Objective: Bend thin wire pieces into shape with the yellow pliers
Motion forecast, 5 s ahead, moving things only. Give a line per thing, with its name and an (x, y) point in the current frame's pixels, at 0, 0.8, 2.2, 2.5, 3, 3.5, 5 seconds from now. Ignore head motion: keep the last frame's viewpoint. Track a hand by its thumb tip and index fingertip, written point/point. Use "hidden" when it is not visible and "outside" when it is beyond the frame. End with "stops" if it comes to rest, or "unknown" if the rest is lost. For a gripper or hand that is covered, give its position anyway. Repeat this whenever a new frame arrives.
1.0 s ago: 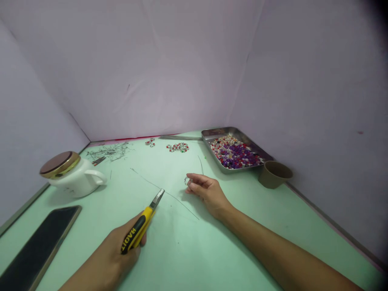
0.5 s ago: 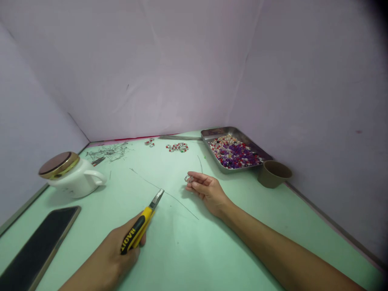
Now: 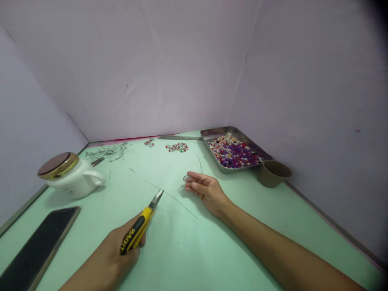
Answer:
yellow and black pliers: (142, 221) (142, 221) (143, 220) (143, 220) (144, 220) (145, 219) (137, 228)
long thin wire: (164, 192) (164, 192) (164, 192) (164, 193) (162, 192) (160, 192) (157, 195)
small beaded wire ring: (187, 179) (191, 175) (192, 176) (188, 176) (157, 143) stops
right hand: (191, 184)/(189, 174) (194, 175)/(195, 176) (195, 174)/(194, 176) (192, 174)/(192, 178) (157, 140)/(158, 141) (164, 151)/(164, 157) (162, 199)/(163, 206)

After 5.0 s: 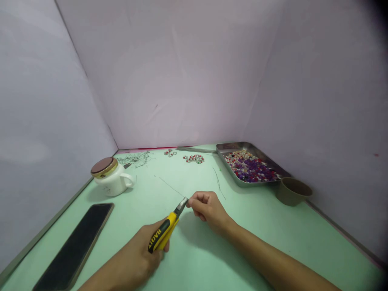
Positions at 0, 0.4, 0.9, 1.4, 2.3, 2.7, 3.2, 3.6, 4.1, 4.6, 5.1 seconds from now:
left hand: (164, 254)/(170, 249) (145, 254)/(166, 210) (168, 259)/(172, 253) (147, 248)/(170, 210) (161, 267)/(169, 259) (148, 258)/(168, 214) (170, 265)/(175, 257) (169, 261)/(176, 248) (167, 253)/(177, 223) (159, 247)/(174, 211) (168, 251)/(177, 244)
right hand: (189, 201)/(189, 208) (189, 204)/(188, 207) (190, 201)/(191, 208) (190, 204)/(193, 208) (190, 203)/(192, 210) (191, 207)/(193, 214) (193, 201)/(194, 209) (191, 199)/(193, 206) (193, 201)/(197, 208) (191, 202)/(194, 208) (192, 201)/(193, 208)

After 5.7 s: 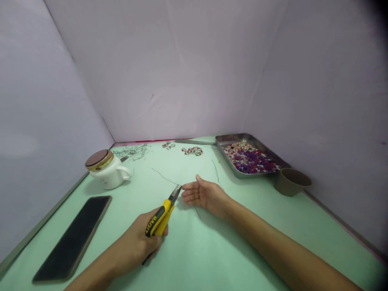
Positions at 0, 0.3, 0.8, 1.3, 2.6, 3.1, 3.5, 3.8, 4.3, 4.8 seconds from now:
long thin wire: (179, 185) (182, 186) (184, 189) (185, 189) (187, 187) (186, 188) (184, 188) (181, 188) stops
left hand: (162, 243)/(166, 236) (159, 241)/(165, 234) (161, 245)/(168, 238) (167, 252)/(172, 238) (171, 248)/(176, 234) (174, 246)/(175, 234) (169, 232)/(175, 222) (151, 238)/(165, 198) (171, 248)/(174, 240) (156, 238)/(170, 204)
right hand: (195, 175)/(186, 189) (204, 169)/(198, 173) (187, 191)/(191, 199) (189, 189)/(191, 198) (191, 192)/(196, 198) (191, 193)/(196, 198) (188, 190)/(193, 197) (185, 192)/(186, 197) (188, 189)/(188, 191) (184, 193)/(188, 200)

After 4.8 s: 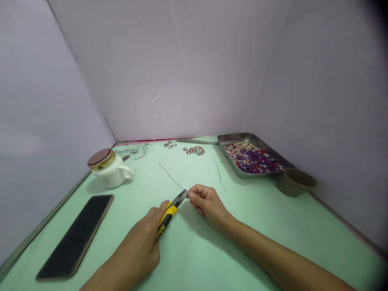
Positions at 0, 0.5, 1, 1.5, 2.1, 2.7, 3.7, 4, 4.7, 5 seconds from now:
yellow and black pliers: (170, 213) (168, 221) (170, 215) (168, 222) (171, 215) (154, 205) (147, 194) (151, 197) (155, 197) (164, 206)
long thin wire: (183, 189) (186, 190) (183, 191) (185, 191) (185, 191) (192, 182) (188, 193) (192, 191) (189, 192) (198, 202)
left hand: (158, 237)/(172, 203) (168, 251)/(173, 242) (155, 239)/(172, 206) (166, 253)/(172, 242) (163, 237)/(175, 206) (165, 217)/(164, 213) (147, 219)/(157, 188) (144, 225)/(161, 195) (146, 219)/(160, 189) (152, 230)/(167, 198)
right hand: (187, 192)/(190, 199) (191, 193)/(195, 198) (187, 196)/(193, 201) (191, 195)/(195, 200) (188, 196)/(194, 200) (195, 187)/(198, 191) (189, 195)/(193, 202) (193, 193)/(198, 201) (189, 189)/(193, 201) (178, 185)/(182, 192)

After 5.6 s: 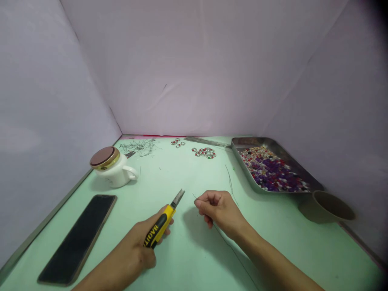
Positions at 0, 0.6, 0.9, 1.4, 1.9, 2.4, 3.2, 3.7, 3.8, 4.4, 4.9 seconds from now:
yellow and black pliers: (164, 219) (171, 225) (171, 226) (167, 223) (173, 226) (172, 222) (173, 226) stops
long thin wire: (218, 230) (193, 201) (195, 201) (229, 244) (195, 201) stops
left hand: (148, 259)/(174, 214) (152, 268)/(178, 226) (153, 270)/(177, 247) (161, 247)/(174, 221) (151, 271)/(179, 227) (155, 259)/(179, 232) (155, 260)/(182, 239) (156, 261)/(179, 239) (158, 261)/(180, 240) (157, 266)/(182, 230) (161, 260)/(183, 235)
right hand: (195, 203)/(198, 209) (202, 209)/(201, 219) (202, 209)/(201, 221) (203, 202)/(202, 211) (208, 211)/(204, 220) (195, 204)/(198, 211) (198, 212)/(198, 211) (196, 207)/(196, 211) (196, 207)/(195, 211) (199, 203)/(198, 206) (202, 209)/(200, 210)

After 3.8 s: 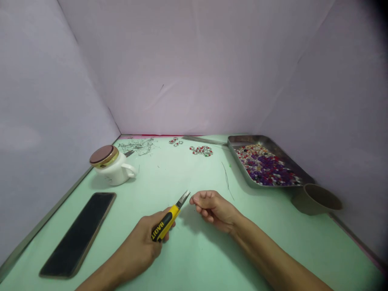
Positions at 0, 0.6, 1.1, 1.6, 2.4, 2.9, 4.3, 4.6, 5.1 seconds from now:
yellow and black pliers: (169, 217) (171, 221) (171, 219) (153, 200) (175, 224) (177, 225) (174, 228) stops
long thin wire: (190, 196) (193, 193) (192, 195) (190, 191) (198, 200) (182, 184) (182, 188) (181, 191) (180, 193)
left hand: (157, 251)/(178, 232) (156, 257)/(179, 223) (159, 250)/(180, 227) (147, 227)/(162, 200) (157, 259)/(182, 213) (157, 259)/(190, 219) (168, 257)/(178, 232) (168, 257)/(181, 232) (169, 257)/(181, 244)
right hand: (192, 201)/(192, 205) (195, 197)/(195, 200) (198, 202)/(197, 203) (202, 187)/(196, 202) (203, 207)/(199, 211) (202, 207)/(197, 211) (204, 206)/(202, 210) (204, 208)/(202, 215) (203, 208)/(200, 214)

